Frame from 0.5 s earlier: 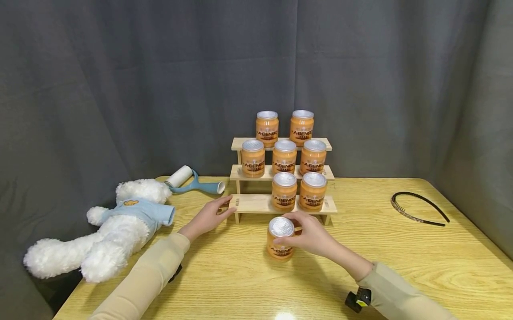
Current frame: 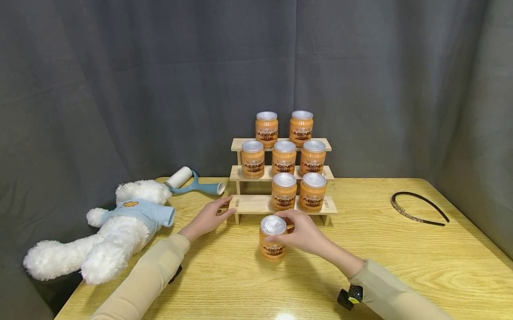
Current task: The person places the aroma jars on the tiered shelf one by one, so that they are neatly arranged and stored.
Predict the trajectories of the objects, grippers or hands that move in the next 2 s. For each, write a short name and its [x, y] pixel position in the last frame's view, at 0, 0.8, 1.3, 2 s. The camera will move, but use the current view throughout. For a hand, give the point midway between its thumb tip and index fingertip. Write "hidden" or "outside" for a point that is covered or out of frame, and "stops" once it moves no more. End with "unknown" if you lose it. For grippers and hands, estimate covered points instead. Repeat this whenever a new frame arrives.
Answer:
orange aroma jar with silver lid: [273, 238] [255, 210] [251, 201] [252, 192]
right hand: [270, 223] [255, 194] [250, 186] [252, 179]

